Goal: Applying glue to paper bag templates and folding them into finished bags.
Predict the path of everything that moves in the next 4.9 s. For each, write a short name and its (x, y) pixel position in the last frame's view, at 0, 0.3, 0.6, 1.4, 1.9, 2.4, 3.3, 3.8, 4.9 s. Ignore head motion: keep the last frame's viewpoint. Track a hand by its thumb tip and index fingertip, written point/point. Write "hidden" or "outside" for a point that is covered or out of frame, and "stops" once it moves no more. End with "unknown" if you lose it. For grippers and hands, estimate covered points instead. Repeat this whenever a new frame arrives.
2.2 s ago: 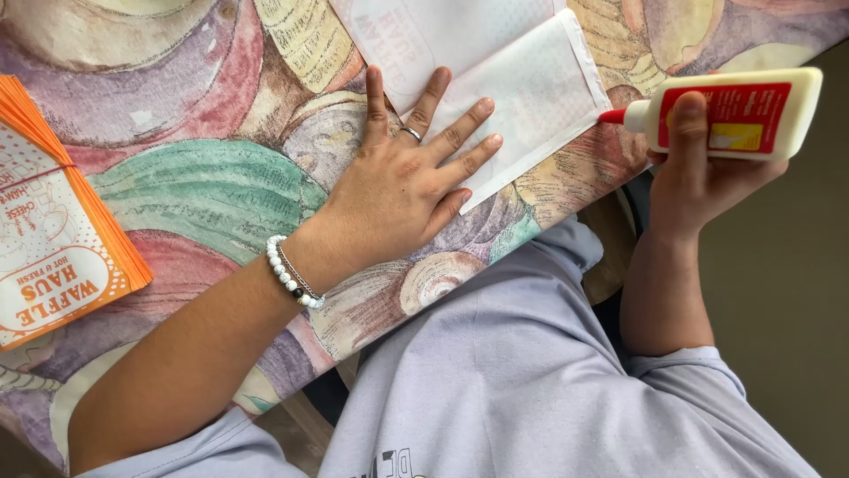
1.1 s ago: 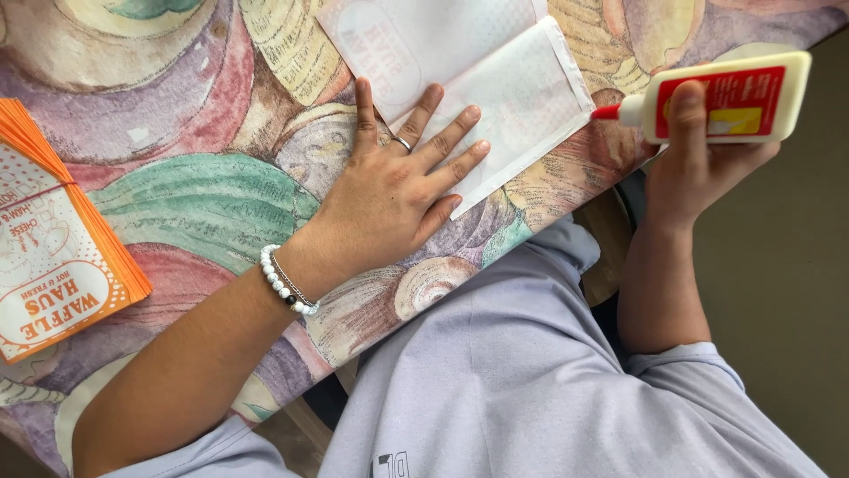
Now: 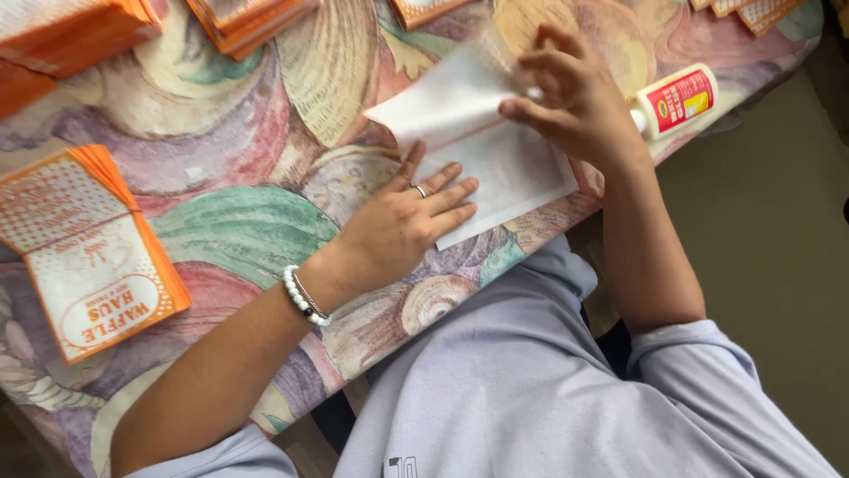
Waffle Haus paper bag template: (478, 143) (497, 144) (514, 216) (486, 183) (470, 182) (453, 202) (457, 167) (478, 216) (488, 180)
left hand: (435, 218)/(475, 208) (449, 224)/(467, 215) (359, 246)/(366, 228) (431, 182)/(444, 170) (423, 190)/(432, 160) (404, 170)/(404, 156) (380, 169)/(377, 148) (434, 182)/(435, 172) (398, 162)/(394, 149)
right hand: (503, 106)/(516, 68) (515, 121)/(535, 86) (545, 151)/(540, 166) (568, 169)/(557, 22) (517, 140)/(611, 27) (497, 158)/(570, 40) (478, 201)/(487, 84) (516, 236)/(519, 114) (580, 139)/(617, 78)

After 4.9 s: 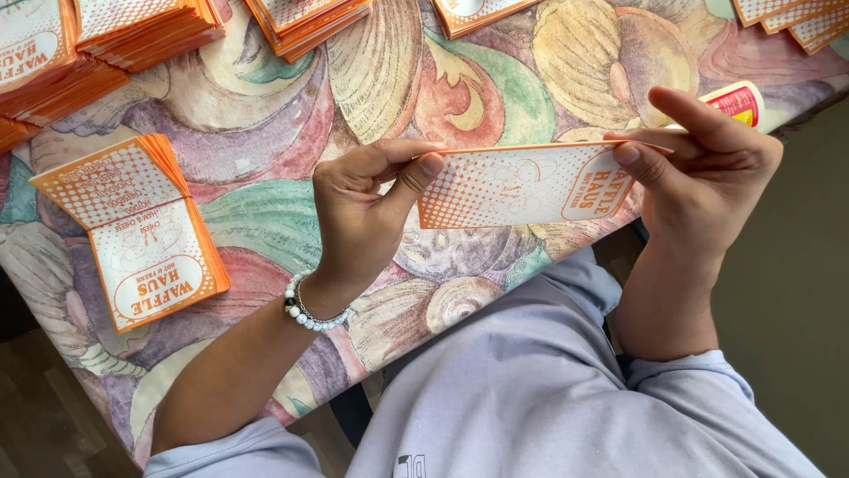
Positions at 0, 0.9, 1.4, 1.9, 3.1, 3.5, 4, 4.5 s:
Waffle Haus paper bag template: (524, 185) (489, 175) (502, 159) (508, 175) outside outside hidden hidden
small batch of finished paper bags: (793, 17) (793, 17) (793, 17) (793, 17) (793, 17) outside outside outside
left hand: (439, 161)/(436, 149) (453, 244)/(456, 179) (457, 248)/(463, 186) (506, 337)/(522, 280) (723, 2)/outside (712, 12)/outside outside outside
right hand: (618, 149)/(661, 90) (497, 143)/(471, 138) (600, 129)/(609, 70) (574, 205)/(622, 138) outside outside outside (724, 28)/outside

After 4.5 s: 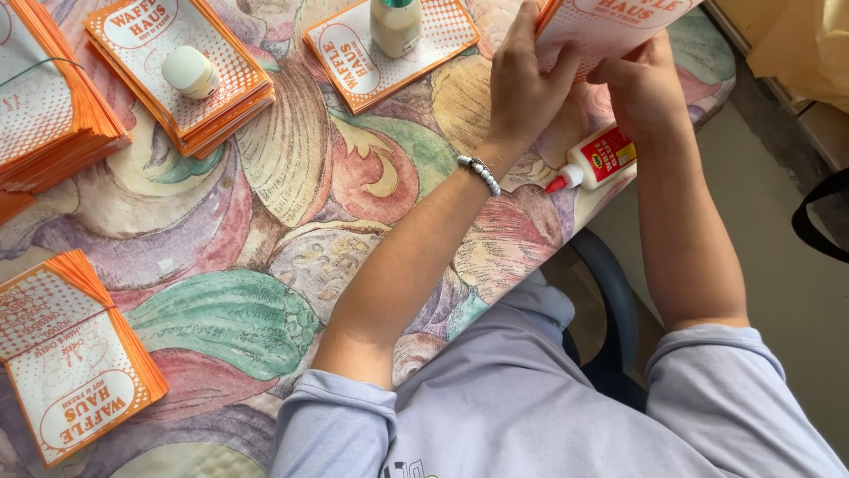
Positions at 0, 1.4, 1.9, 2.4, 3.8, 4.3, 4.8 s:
small batch of finished paper bags: (610, 20) hidden hidden (418, 15) (387, 15) stops
small bottle with teal cap: (395, 23) (390, 4) outside outside (391, 6) stops
left hand: (576, 39)/(560, 17) (413, 5)/outside outside outside (407, 92)/(341, 1) (407, 87)/outside (365, 93)/(310, 18)

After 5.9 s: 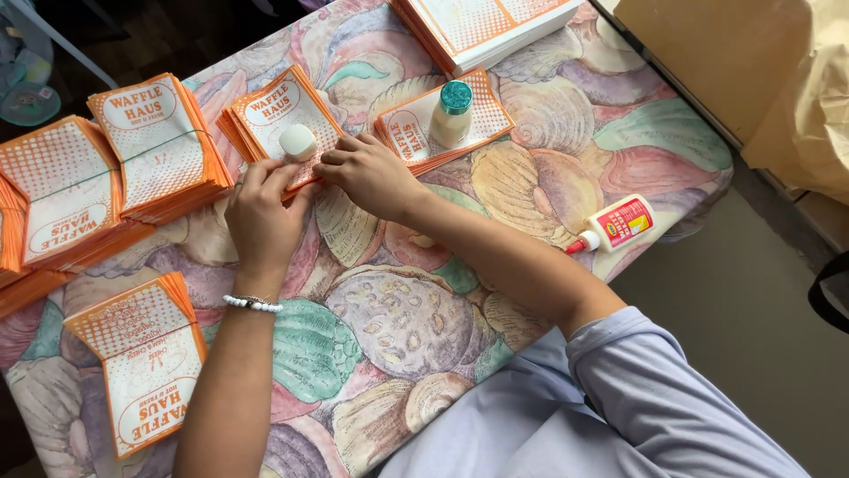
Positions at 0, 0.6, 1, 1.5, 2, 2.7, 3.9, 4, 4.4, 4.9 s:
left hand: (316, 185)/(297, 169) (309, 181)/(301, 175) (304, 180)/(303, 180) (308, 177)/(296, 184) (307, 173)/(299, 181) (304, 176)/(298, 180) (301, 198)/(278, 173) (294, 196)/(279, 174) (296, 195)/(280, 174) (274, 185)/(276, 172)
right hand: (325, 173)/(323, 175) (360, 154)/(353, 135) (300, 184)/(296, 175) (312, 176)/(307, 166) (525, 4)/outside outside (323, 154)/(313, 158) (322, 154)/(320, 164) (330, 159)/(305, 170) (328, 158)/(309, 167)

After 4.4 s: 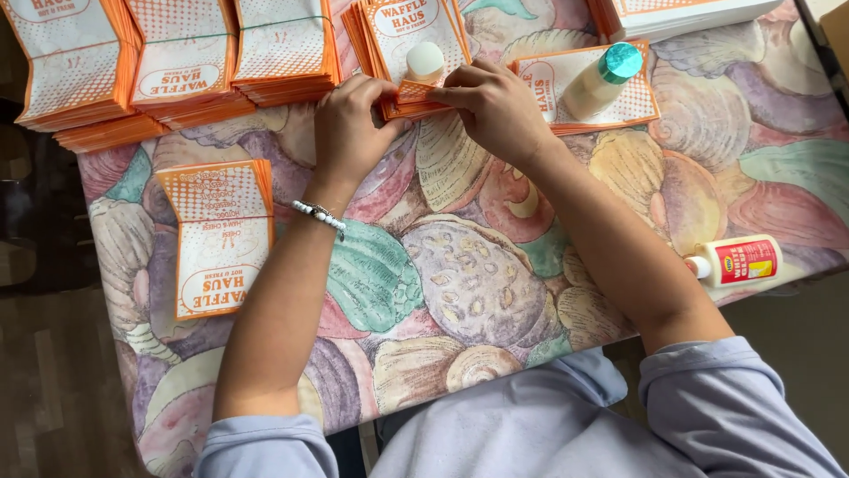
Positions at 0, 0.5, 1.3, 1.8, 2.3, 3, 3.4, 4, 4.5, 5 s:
small white jar: (424, 62) (424, 62) (424, 62) (424, 62) (424, 62) (448, 78) (440, 78) (426, 79) stops
bunch of Waffle Haus bag templates: hidden hidden hidden hidden hidden (407, 39) (429, 84) (507, 138) (509, 135) (506, 166)
left hand: (403, 121)/(397, 93) (390, 102)/(396, 89) (398, 98)/(399, 91) (398, 86)/(393, 89) (409, 94)/(402, 87) (390, 57)/(389, 63) (398, 140)/(403, 117) (462, 161)/(455, 148) (461, 167)/(445, 147) (481, 188)/(480, 163)
right hand: (455, 92)/(425, 96) (453, 90)/(430, 94) (453, 96)/(429, 98) (428, 97)/(429, 96) (429, 96)/(428, 95) (441, 91)/(466, 75) (514, 115)/(490, 56) (513, 151)/(518, 128) (538, 146)/(546, 117) (487, 188)/(504, 131)

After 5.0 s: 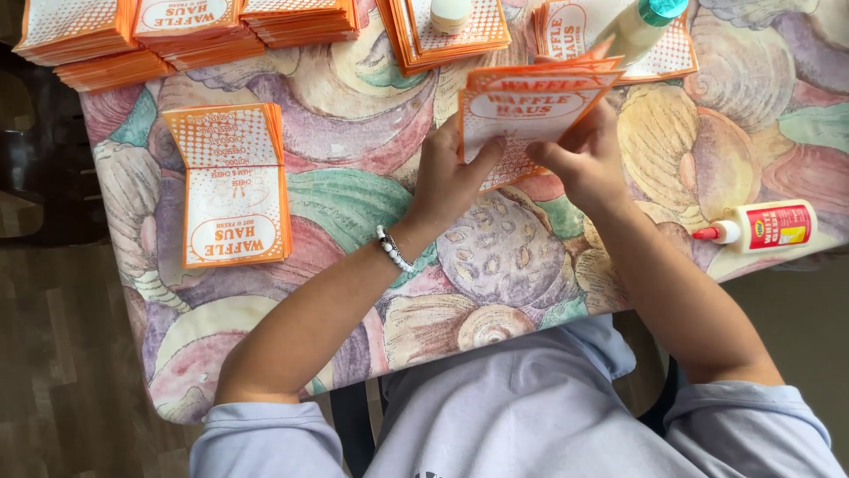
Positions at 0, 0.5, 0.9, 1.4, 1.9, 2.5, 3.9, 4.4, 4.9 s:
white glue bottle with red nozzle: (772, 226) (772, 226) (772, 226) (772, 226) (772, 226) (772, 226) hidden (597, 305) (610, 310)
bunch of Waffle Haus bag templates: (531, 119) (510, 108) (508, 136) (509, 147) (490, 134) stops
Waffle Haus paper bag template: hidden hidden (512, 136) (540, 151) (554, 157) (538, 192) (563, 199) (566, 194) (564, 191)
left hand: (503, 144)/(503, 117) (500, 136)/(493, 114) (491, 171)/(492, 144) (512, 217)/(518, 163) (520, 200)/(535, 139) (511, 314)/(532, 240) (530, 279)/(571, 242) stops
right hand: (510, 143)/(532, 79) (520, 157)/(526, 107) (556, 150)/(615, 83) (548, 212)/(606, 154) (590, 206)/(587, 213) (617, 257)/(611, 225) unknown

